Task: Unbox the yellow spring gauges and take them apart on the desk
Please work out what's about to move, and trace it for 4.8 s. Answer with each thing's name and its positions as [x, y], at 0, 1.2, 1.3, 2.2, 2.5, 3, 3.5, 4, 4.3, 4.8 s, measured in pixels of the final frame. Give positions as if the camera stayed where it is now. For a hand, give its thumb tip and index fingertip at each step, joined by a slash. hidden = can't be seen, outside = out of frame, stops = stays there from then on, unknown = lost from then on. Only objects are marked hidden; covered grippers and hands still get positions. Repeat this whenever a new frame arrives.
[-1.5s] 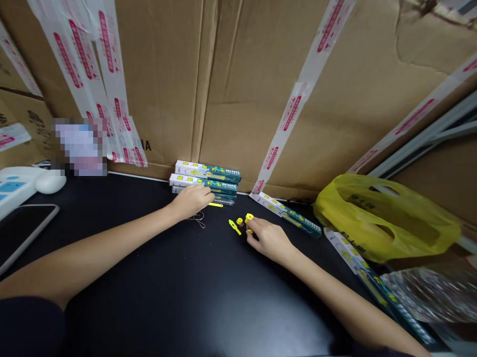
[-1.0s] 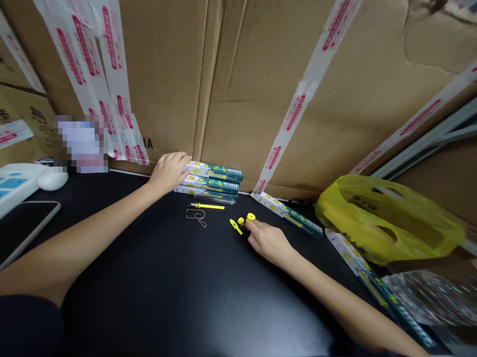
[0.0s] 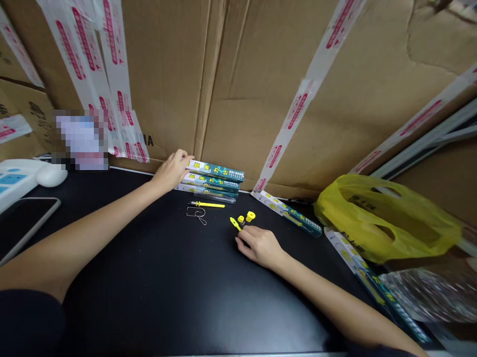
white and teal spring gauge box: [212, 170] [237, 252] [237, 251] [237, 253] [238, 252] [239, 249] [242, 251] [244, 255] [260, 244] [258, 226]
left hand: [188, 170]/[194, 159] [203, 242]/[207, 218] [200, 233]/[205, 215] [192, 236]/[195, 225] [186, 233]/[193, 226] [183, 227]/[191, 235] [189, 240]/[212, 241] [188, 244]/[209, 244] [193, 242]/[204, 242] [203, 237]/[211, 236]
right hand: [238, 238]/[243, 242] [253, 272]/[233, 252] [252, 268]/[234, 250] [248, 252]/[235, 250] [248, 251]/[236, 249] [249, 244]/[236, 245] [253, 246]/[239, 250] [257, 241]/[231, 237] [275, 221]/[240, 233] [266, 232]/[248, 216]

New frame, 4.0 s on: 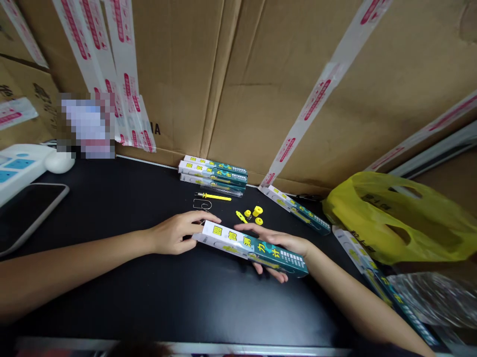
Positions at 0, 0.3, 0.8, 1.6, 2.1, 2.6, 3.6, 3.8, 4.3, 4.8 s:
white and teal spring gauge box: [252, 249] [269, 239] [268, 221] [286, 209] [283, 209] [326, 187] [292, 206] [291, 209] stops
yellow and clear spring gauge: hidden hidden hidden [212, 219] [207, 231] [210, 227] [210, 228] [210, 230] [211, 239] [207, 239]
small yellow round nut: hidden hidden hidden hidden hidden [241, 212] [241, 216] [242, 218] [249, 237] [246, 248]
left hand: [195, 236]/[216, 236] [200, 234]/[211, 234] [210, 229]/[218, 229] [198, 205]/[202, 212] [209, 238]/[207, 224] [208, 236]/[213, 221] [207, 235]/[211, 223] [207, 237]/[212, 224] [207, 246]/[215, 237] [209, 245]/[223, 236]
right hand: [267, 236]/[238, 231] [288, 217]/[248, 227] [278, 227]/[258, 211] [305, 207]/[284, 194] [303, 207]/[286, 194] [337, 190]/[332, 188] [309, 222]/[317, 217] [308, 221]/[314, 218] [247, 246]/[239, 229] [234, 255]/[232, 242]

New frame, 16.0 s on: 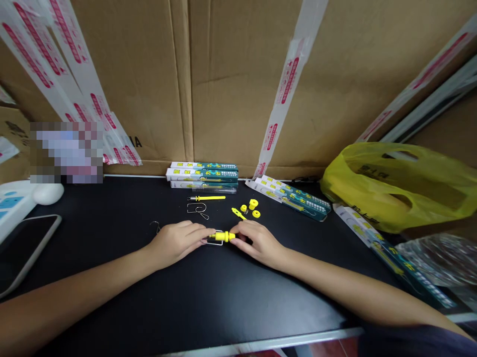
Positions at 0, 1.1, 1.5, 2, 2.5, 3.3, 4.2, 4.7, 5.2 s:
small yellow round nut: [233, 236] [232, 236] [233, 237] [233, 237] [234, 236] [246, 230] [250, 218] [252, 212] [252, 212]
right hand: [231, 241]/[231, 239] [232, 241]/[231, 240] [231, 243]/[230, 236] [232, 243]/[231, 235] [231, 243]/[232, 238] [243, 231]/[249, 236] [242, 231]/[246, 225] [229, 248]/[226, 238] [228, 242]/[220, 239]

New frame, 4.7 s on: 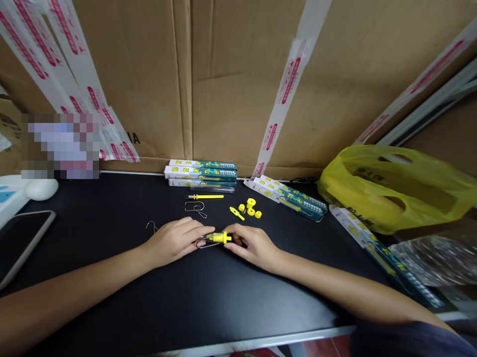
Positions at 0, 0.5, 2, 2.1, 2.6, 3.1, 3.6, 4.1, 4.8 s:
yellow and clear spring gauge: [195, 237] [192, 235] [191, 238] [189, 238] [182, 232] [178, 233] stops
left hand: [202, 241]/[214, 230] [197, 233]/[216, 225] [200, 238]/[214, 225] [202, 235]/[211, 223] [205, 229]/[207, 217] [201, 233]/[208, 220] [201, 237]/[205, 225] [204, 235]/[208, 223] [201, 229]/[206, 219]
right hand: [226, 247]/[223, 237] [225, 241]/[218, 238] [220, 234]/[218, 231] [216, 231]/[215, 232] [211, 227]/[205, 228] [210, 230]/[200, 228] [211, 235]/[202, 233] [211, 231]/[203, 233] [209, 226]/[203, 230]

